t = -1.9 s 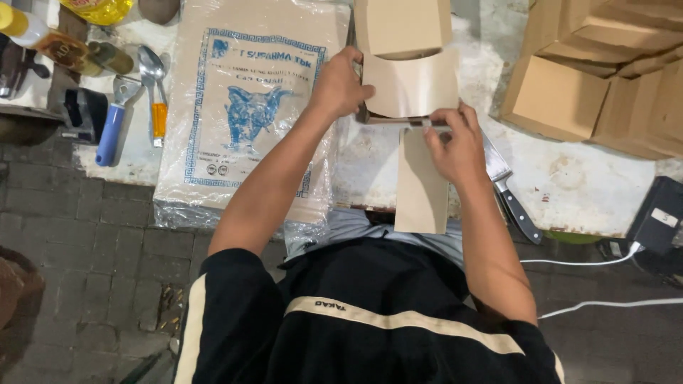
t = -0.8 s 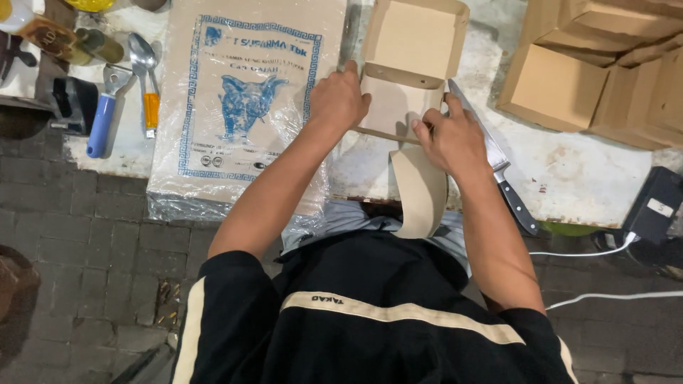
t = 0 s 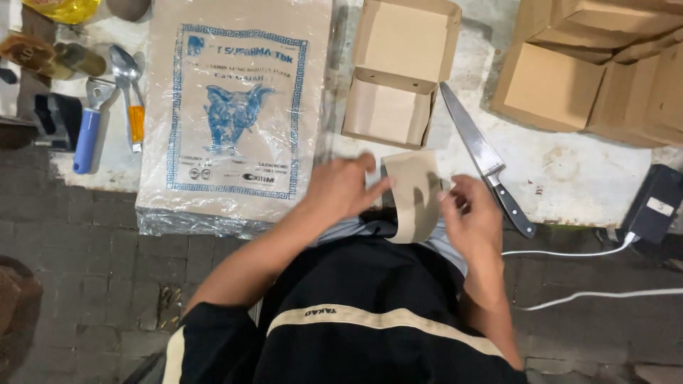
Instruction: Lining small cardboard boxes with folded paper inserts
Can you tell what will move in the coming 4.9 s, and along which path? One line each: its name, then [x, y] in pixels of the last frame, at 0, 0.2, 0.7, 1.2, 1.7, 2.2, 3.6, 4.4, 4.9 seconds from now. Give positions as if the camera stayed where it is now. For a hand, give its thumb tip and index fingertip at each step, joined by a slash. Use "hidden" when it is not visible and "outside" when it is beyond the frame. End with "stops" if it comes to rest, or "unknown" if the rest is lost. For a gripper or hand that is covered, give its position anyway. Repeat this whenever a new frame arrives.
small brown cardboard box: [398, 73] [398, 73] [398, 73] [398, 73] [399, 89] [391, 118] outside outside outside
glossy beige paper liner: [413, 194] [418, 192] [448, 196] [528, 122] stops
left hand: [388, 186]/[369, 177] [404, 197]/[385, 185] [421, 208]/[431, 201] [355, 21]/[333, 10] [348, 66]/[362, 18] [347, 150]/[369, 131] [276, 7]/outside outside outside
right hand: [441, 195]/[454, 180] [422, 214]/[451, 188] [439, 213]/[468, 180] [517, 153]/[571, 133] [410, 154]/[454, 121] [417, 154]/[460, 121] [417, 186]/[419, 170] [413, 169]/[414, 164] [413, 172]/[418, 156]

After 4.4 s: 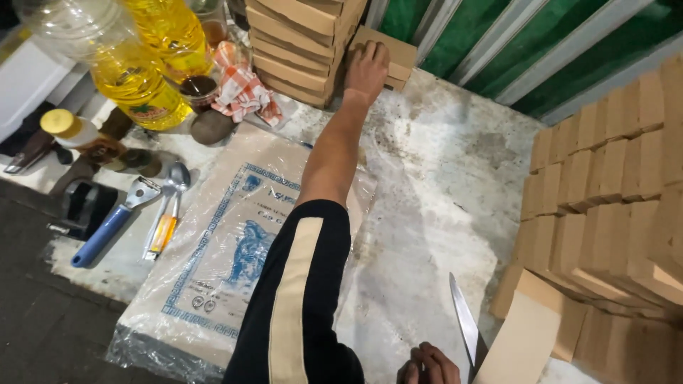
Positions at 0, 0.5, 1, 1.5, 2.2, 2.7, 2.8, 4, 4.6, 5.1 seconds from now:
glossy beige paper liner: [525, 336] [525, 336] [525, 336] [521, 342] [423, 308] [300, 291] [309, 307] stops
small brown cardboard box: [560, 320] [560, 320] [560, 320] [560, 320] [560, 320] [548, 322] [550, 328] [419, 349] [415, 355] outside
left hand: [381, 63]/[383, 46] [386, 101]/[396, 76] [461, 327]/[465, 317] [370, 322]/[378, 308] [373, 314]/[398, 311] [308, 311]/[319, 281] [341, 325]/[355, 299] [418, 278]/[409, 241] [413, 307]/[420, 285] [428, 374]/[430, 366]
right hand: [414, 360]/[414, 351] [413, 361]/[420, 346] [413, 371]/[415, 366] [526, 376]/[570, 377] [509, 354]/[569, 349] [537, 350]/[563, 338] [535, 358]/[567, 350] outside/[423, 381] outside/[465, 367] outside

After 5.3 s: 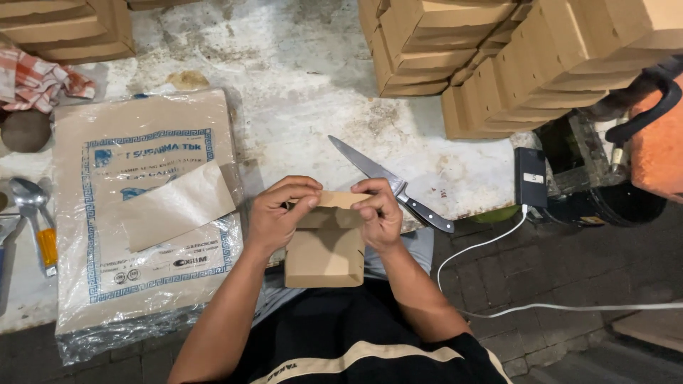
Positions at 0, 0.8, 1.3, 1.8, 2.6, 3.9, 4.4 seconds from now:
glossy beige paper liner: [177, 206] [177, 206] [177, 206] [177, 207] [205, 212] [303, 194] [306, 197]
small brown cardboard box: [326, 237] [313, 191] [307, 189] [309, 171] [305, 176] [280, 164] [290, 175]
left hand: [320, 197]/[322, 196] [238, 149]/[252, 153] [234, 150]/[252, 151] [218, 221]/[177, 195] [242, 226]/[222, 209] [294, 179]/[301, 167] [325, 209]/[328, 203]
right hand: [364, 210]/[355, 209] [350, 221]/[362, 190] [351, 227]/[361, 192] [350, 220]/[364, 191] [347, 220]/[359, 192] [349, 215]/[360, 190] [353, 215]/[361, 190]

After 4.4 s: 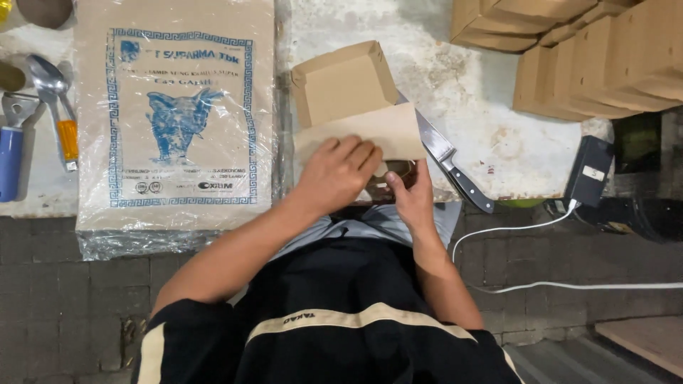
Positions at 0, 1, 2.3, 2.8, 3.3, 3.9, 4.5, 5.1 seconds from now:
glossy beige paper liner: [359, 141] [359, 155] [357, 162] [357, 164] [357, 163] [360, 159] hidden hidden
small brown cardboard box: [350, 112] [357, 125] [354, 130] [353, 131] [354, 129] [358, 125] [366, 159] [366, 155]
left hand: [374, 159]/[377, 152] [372, 204]/[375, 183] [334, 200]/[328, 182] [332, 204]/[325, 179] [338, 208]/[324, 174] [313, 101]/[290, 80] [323, 186]/[361, 158] [350, 196]/[357, 170]
right hand: [393, 170]/[408, 146] [395, 158]/[404, 129] [390, 169]/[406, 123] [394, 163]/[400, 131] [397, 157]/[403, 132] [384, 186]/[417, 138] [391, 176]/[427, 134] [392, 185]/[418, 136]

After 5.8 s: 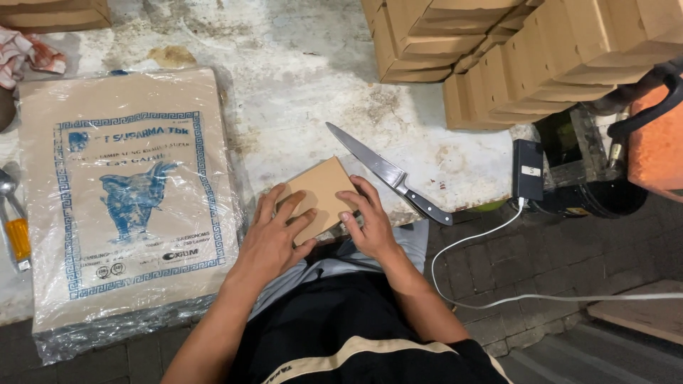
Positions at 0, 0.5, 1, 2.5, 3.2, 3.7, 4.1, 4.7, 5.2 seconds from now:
left hand: [312, 240]/[315, 216] [319, 249]/[314, 213] [316, 245]/[299, 192] stops

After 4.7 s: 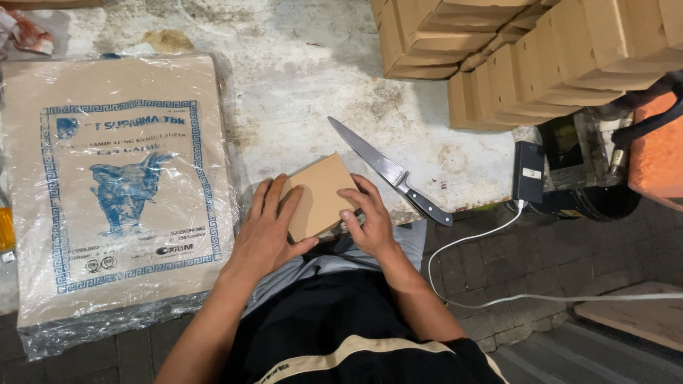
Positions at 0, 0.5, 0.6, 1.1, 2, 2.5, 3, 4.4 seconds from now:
small brown cardboard box: [318, 196] [318, 196] [318, 196] [318, 197] [321, 197] [257, 128] outside outside
left hand: [314, 240]/[301, 189] [314, 240]/[301, 188] [314, 240]/[301, 189] [314, 240]/[302, 189] [313, 245]/[301, 188] [255, 185]/[228, 111] outside outside
right hand: [345, 209]/[342, 190] [346, 209]/[342, 190] [346, 210]/[342, 191] [345, 210]/[342, 191] [346, 211]/[343, 191] [347, 210]/[356, 184] [332, 207]/[327, 200] [332, 202]/[326, 195]

